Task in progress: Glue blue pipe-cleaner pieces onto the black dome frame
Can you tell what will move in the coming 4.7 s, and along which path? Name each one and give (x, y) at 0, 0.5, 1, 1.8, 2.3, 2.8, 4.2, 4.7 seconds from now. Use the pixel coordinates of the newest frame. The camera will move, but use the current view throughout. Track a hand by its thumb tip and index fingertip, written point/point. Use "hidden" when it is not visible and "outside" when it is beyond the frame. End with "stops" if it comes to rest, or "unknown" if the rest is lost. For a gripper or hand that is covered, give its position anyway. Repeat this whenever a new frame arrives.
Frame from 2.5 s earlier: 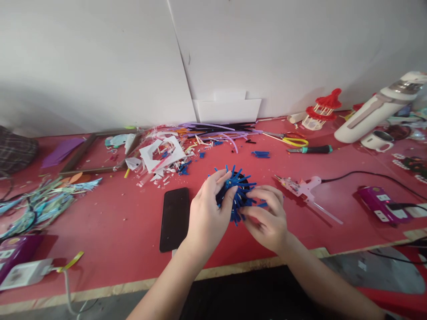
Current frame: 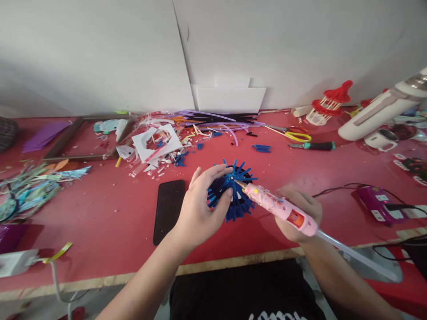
pink hot glue gun: (280, 207) (285, 215) (290, 223) (291, 224) (301, 189) (307, 183) stops
blue pipe-cleaner piece: hidden hidden hidden hidden hidden hidden (270, 229) (284, 232)
left hand: (228, 191)/(229, 170) (230, 191)/(230, 171) (230, 190)/(230, 171) (230, 190)/(230, 171) (218, 191)/(223, 169) (206, 184)/(211, 178) (254, 233)/(270, 230) (248, 221)/(254, 231)
right hand: (277, 206)/(277, 206) (281, 212)/(280, 210) (287, 221)/(287, 220) (290, 222)/(292, 225) (317, 196)/(304, 184) (275, 193)/(271, 192) (265, 227)/(265, 239) (265, 243)/(265, 229)

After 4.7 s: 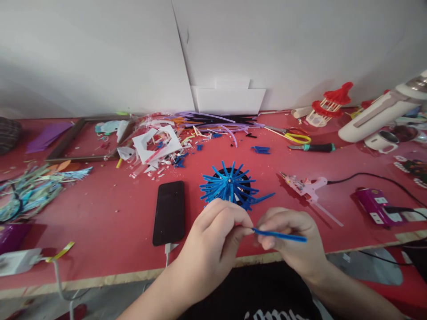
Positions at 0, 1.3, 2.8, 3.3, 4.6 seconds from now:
blue pipe-cleaner piece: (280, 236) (249, 214) (241, 202) (241, 202) hidden
left hand: (245, 224)/(251, 234) (217, 212)/(221, 199) (234, 192)/(228, 171) (235, 190)/(229, 174) (232, 189)/(226, 172)
right hand: (261, 246)/(261, 232) (268, 225)/(260, 217) (252, 212)/(243, 210) (249, 212)/(243, 208) (258, 215)/(253, 210)

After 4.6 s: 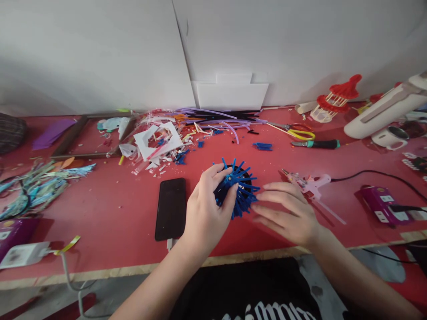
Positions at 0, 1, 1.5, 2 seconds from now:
right hand: (258, 213)/(253, 207) (248, 208)/(244, 210) (249, 210)/(243, 209) (312, 177)/(303, 162)

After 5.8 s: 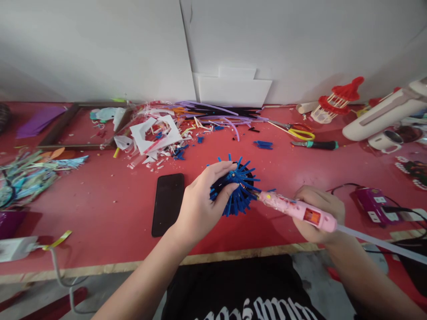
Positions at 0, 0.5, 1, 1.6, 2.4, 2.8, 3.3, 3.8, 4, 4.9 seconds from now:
pink hot glue gun: (296, 209) (299, 183) (305, 180) stops
blue pipe-cleaner piece: hidden hidden (265, 193) (275, 182) (276, 218) (260, 252) (252, 257) (245, 185) (243, 181) (245, 180)
left hand: (233, 185)/(232, 167) (240, 188)/(232, 166) (236, 186)/(233, 164) (217, 185)/(227, 179) (242, 215)/(253, 221) (249, 247)/(240, 251) (239, 246)/(231, 259) (222, 188)/(219, 162) (231, 185)/(223, 160) (237, 180)/(229, 162)
right hand: (294, 203)/(300, 213) (309, 188)/(302, 180) (272, 190)/(267, 185) (281, 187)/(277, 186) (255, 235)/(260, 226) (262, 279)/(259, 267) (267, 269)/(268, 263) (262, 199)/(260, 202) (259, 196)/(258, 199) (261, 194)/(252, 198)

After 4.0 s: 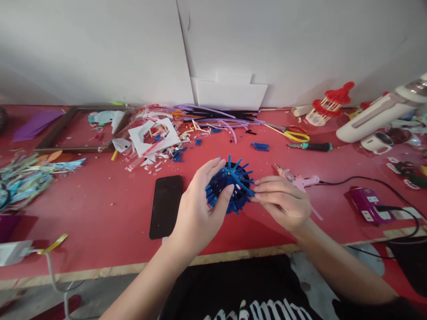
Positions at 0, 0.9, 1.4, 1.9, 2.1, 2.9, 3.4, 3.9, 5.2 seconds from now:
pink hot glue gun: (298, 181) (298, 181) (298, 181) (298, 181) (298, 181) (298, 181) (293, 188) (289, 207) hidden
left hand: (228, 186)/(220, 162) (234, 181)/(226, 164) (233, 179)/(229, 166) (233, 179)/(230, 166) (233, 179)/(230, 166) (234, 180)/(229, 166) (204, 167)/(213, 169) (223, 188)/(222, 166) (222, 184)/(221, 170)
right hand: (256, 197)/(254, 200) (257, 195)/(249, 199) (256, 198)/(246, 198) (257, 199)/(246, 199) (257, 199)/(246, 200) (273, 191)/(269, 182) (308, 192)/(297, 181) (273, 202)/(273, 199) unknown

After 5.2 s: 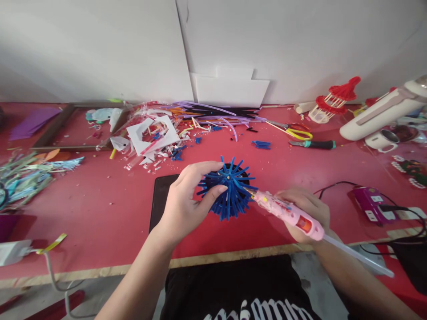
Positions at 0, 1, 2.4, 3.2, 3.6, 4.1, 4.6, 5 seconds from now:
pink hot glue gun: hidden (288, 216) (307, 185) stops
blue pipe-cleaner piece: (263, 199) (263, 199) (263, 199) (259, 212) (282, 209) (274, 235) (258, 238) (262, 187)
left hand: (222, 184)/(221, 169) (209, 178)/(209, 162) (202, 175)/(211, 172) (242, 204)/(251, 205) (244, 208)/(252, 213) (240, 218)/(244, 229) (231, 214)/(237, 226) (216, 188)/(210, 158)

